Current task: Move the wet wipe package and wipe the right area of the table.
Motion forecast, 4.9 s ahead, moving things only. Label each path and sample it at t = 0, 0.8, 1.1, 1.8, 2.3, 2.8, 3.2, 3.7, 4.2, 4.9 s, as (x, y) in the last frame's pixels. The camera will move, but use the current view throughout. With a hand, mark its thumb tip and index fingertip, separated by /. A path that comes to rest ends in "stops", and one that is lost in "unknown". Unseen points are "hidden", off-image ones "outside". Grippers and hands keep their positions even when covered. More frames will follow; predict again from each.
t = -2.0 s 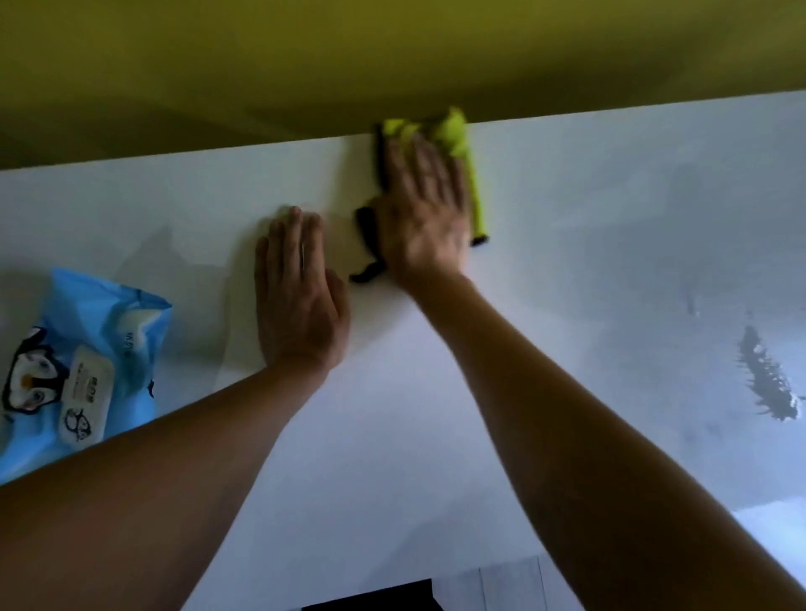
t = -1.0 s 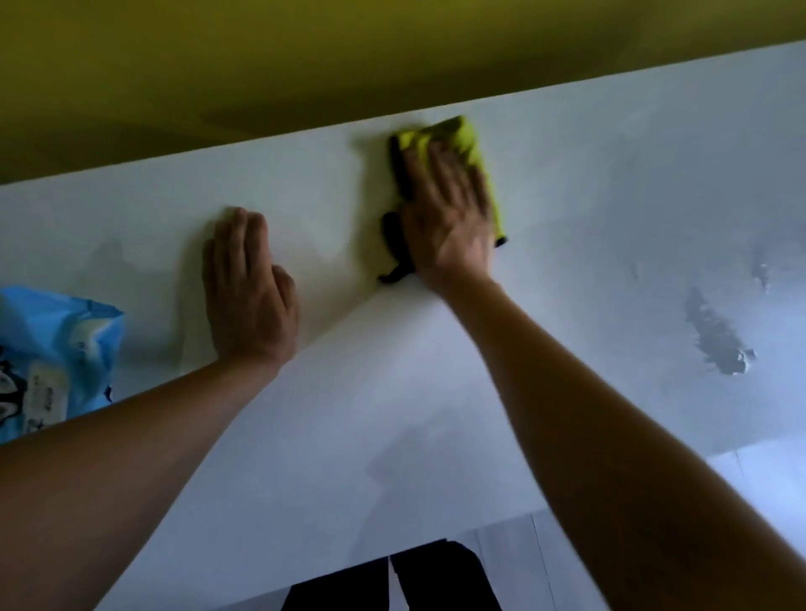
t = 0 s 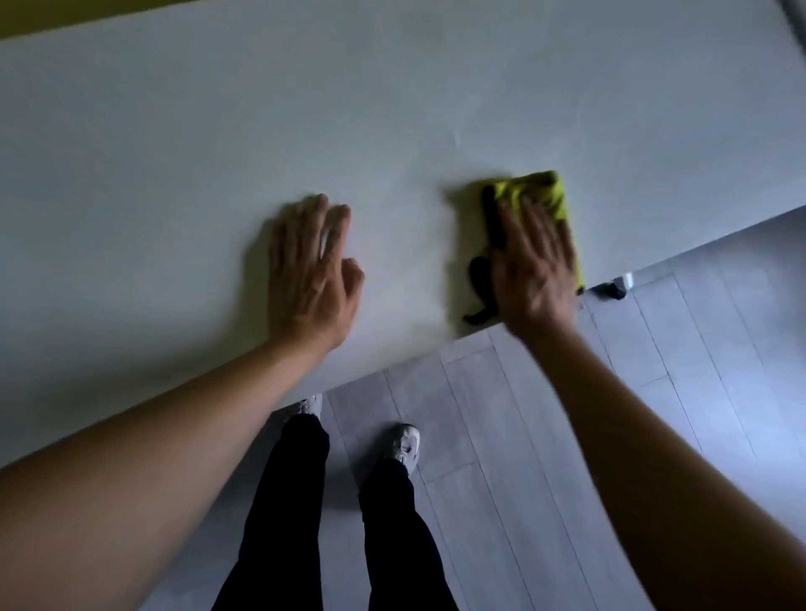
yellow-green cloth with black trim: (526, 239) (590, 211) (585, 204) (556, 156) (553, 117) (413, 124) (469, 65) (545, 31) outside outside
left hand: (346, 261)/(337, 211) (336, 253)/(333, 205) (342, 255)/(337, 206) (332, 251)/(316, 200) (331, 247)/(311, 199) (305, 112)/(288, 71) (290, 73)/(272, 32) (289, 70)/(272, 27) (281, 74)/(257, 26) (282, 72)/(258, 25)
right hand: (501, 253)/(516, 201) (554, 216)/(577, 170) (529, 212)/(577, 163) (519, 156)/(543, 115) (519, 120)/(546, 72) (383, 139)/(388, 86) (428, 68)/(457, 19) (516, 20)/outside (393, 12)/outside outside

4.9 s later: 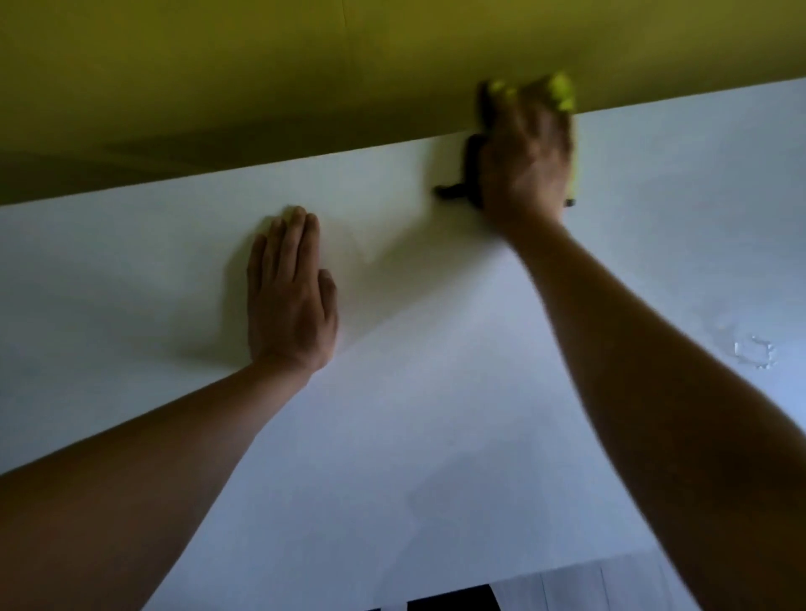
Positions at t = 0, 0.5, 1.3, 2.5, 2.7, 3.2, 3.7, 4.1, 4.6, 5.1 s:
yellow-green cloth with black trim: (523, 141) (423, 238) (557, 394) (772, 469) (620, 511) (748, 415) outside (610, 363) (702, 268) (766, 212)
left hand: (319, 268)/(302, 214) (319, 268)/(304, 214) (334, 278)/(320, 229) (528, 432)/(532, 382) (524, 430)/(530, 381) (528, 428)/(529, 379) (529, 414)/(529, 370) (515, 318)/(504, 264) (511, 276)/(502, 227) (516, 256)/(506, 201)
right hand: (486, 139)/(503, 90) (383, 259)/(392, 206) (516, 397)/(540, 351) (728, 460)/(778, 422) (574, 527)/(592, 478) (698, 408)/(751, 370) (791, 335)/outside (560, 385)/(581, 329) (649, 270)/(698, 221) (723, 205)/(771, 162)

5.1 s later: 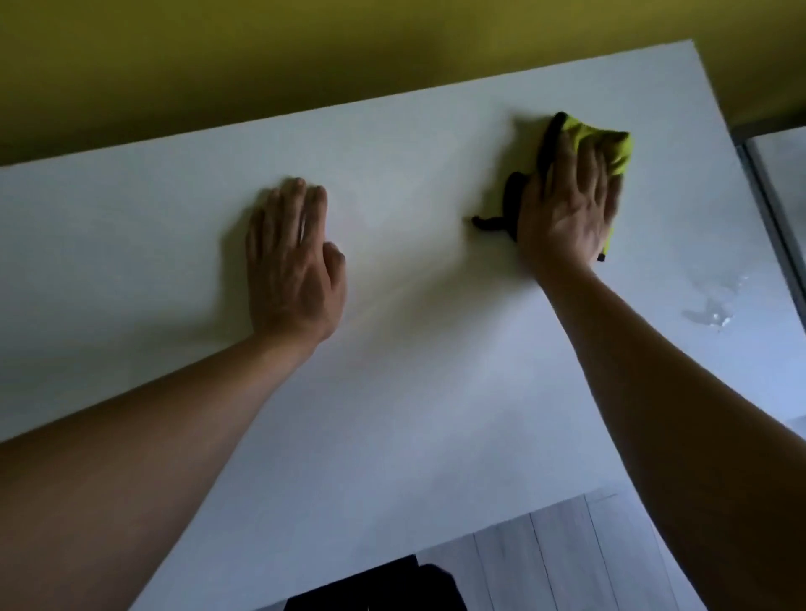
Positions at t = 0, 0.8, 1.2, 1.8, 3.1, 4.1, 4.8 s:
yellow-green cloth with black trim: (574, 185) (523, 112) (440, 99) (435, 165) (744, 341) (711, 380) (667, 250)
left hand: (325, 241)/(310, 186) (322, 234)/(310, 177) (322, 229)/(308, 174) (323, 229)/(310, 175) (532, 313)/(527, 262) (532, 323)/(528, 271) (524, 317)/(508, 269)
right hand: (534, 181)/(572, 137) (477, 108)/(518, 65) (400, 120)/(407, 60) (397, 190)/(401, 134) (699, 343)/(739, 297) (675, 391)/(695, 343) (630, 265)/(649, 213)

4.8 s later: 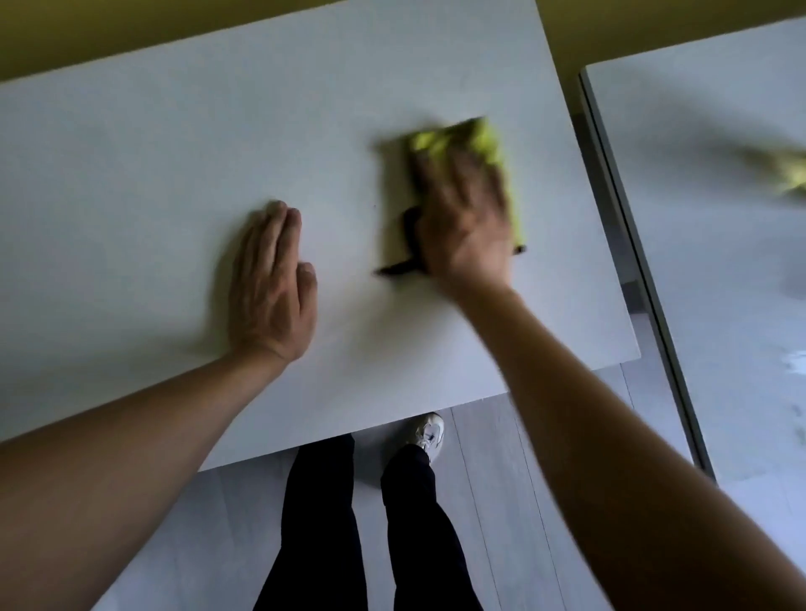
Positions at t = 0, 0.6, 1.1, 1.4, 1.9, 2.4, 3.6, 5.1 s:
yellow-green cloth with black trim: (460, 191) (351, 197) (436, 106) (354, 135) (449, 50) outside (410, 5) (554, 148)
left hand: (299, 260)/(285, 212) (299, 259)/(281, 216) (305, 258)/(284, 209) (293, 227)/(286, 189) (305, 140)/(286, 87) (300, 135)/(284, 88) (299, 135)/(285, 90) (302, 184)/(287, 134)
right hand: (423, 209)/(435, 151) (322, 221)/(311, 173) (393, 125)/(420, 62) (325, 154)/(326, 103) (409, 61)/(436, 5) outside outside (549, 128)/(574, 108)

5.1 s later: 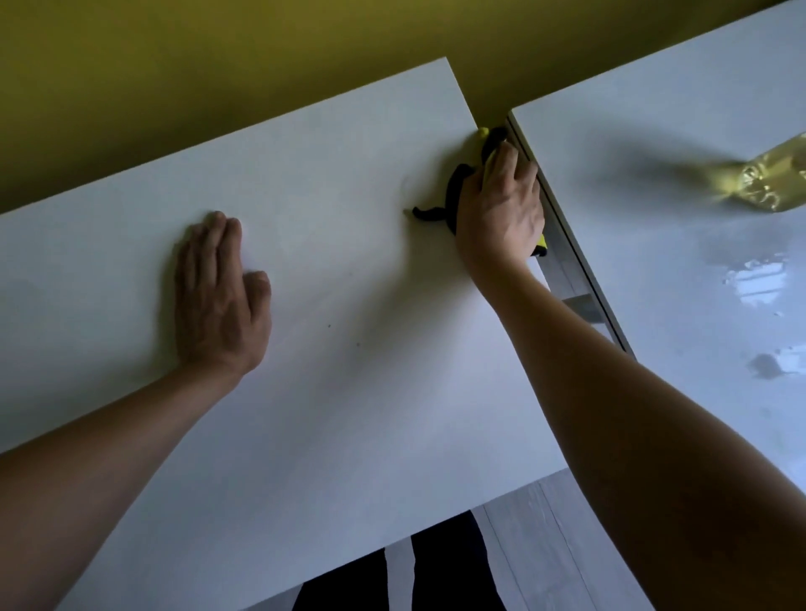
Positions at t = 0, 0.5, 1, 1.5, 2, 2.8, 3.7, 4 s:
yellow-green cloth with black trim: (495, 191) (571, 360) (497, 196) (494, 183) (532, 268) (594, 409) (528, 457) (543, 450)
left hand: (250, 271)/(225, 223) (326, 333)/(324, 280) (359, 382)/(356, 320) (363, 378)/(359, 320) (363, 383)/(357, 322) stops
right hand: (486, 175)/(507, 151) (560, 350)/(580, 330) (484, 180)/(505, 149) (485, 169)/(505, 130) (523, 261)/(542, 224) (576, 396)/(599, 367) (531, 449)/(590, 474) (541, 438)/(600, 461)

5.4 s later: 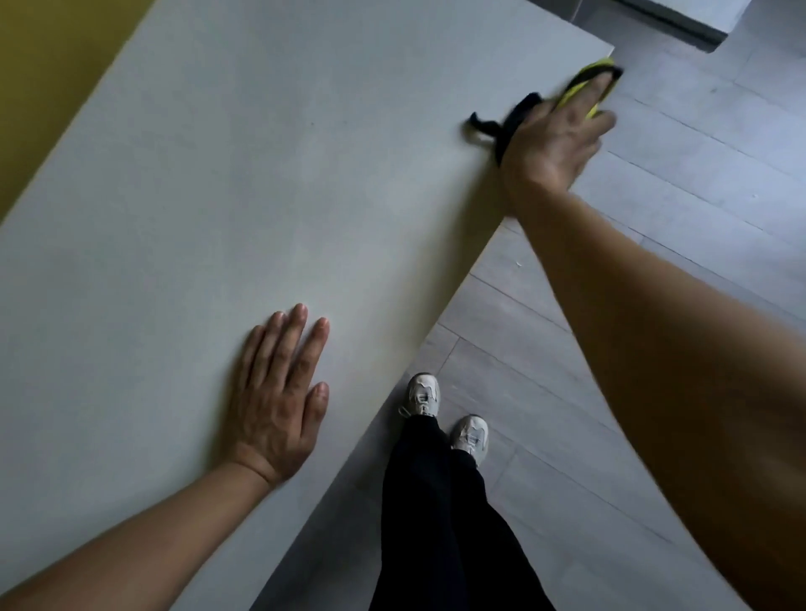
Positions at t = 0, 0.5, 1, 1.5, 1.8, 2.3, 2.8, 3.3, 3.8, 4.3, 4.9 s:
yellow-green cloth with black trim: (554, 113) (426, 322) (462, 262) (454, 281) (411, 350) (399, 367) (271, 565) (363, 421) outside (275, 563) outside
left hand: (320, 376)/(315, 319) (320, 378)/(315, 320) (316, 376)/(316, 320) (314, 375)/(316, 321) (306, 379)/(315, 326) (224, 510)/(242, 450) (220, 526)/(239, 466) (217, 520)/(235, 466) (206, 535)/(228, 475) outside outside
right hand: (552, 103)/(612, 83) (410, 320)/(473, 294) (452, 260)/(509, 236) (442, 273)/(503, 252) (399, 354)/(451, 322) (385, 369)/(443, 340) (257, 566)/(315, 531) (353, 424)/(406, 398) outside (258, 571)/(310, 545) outside

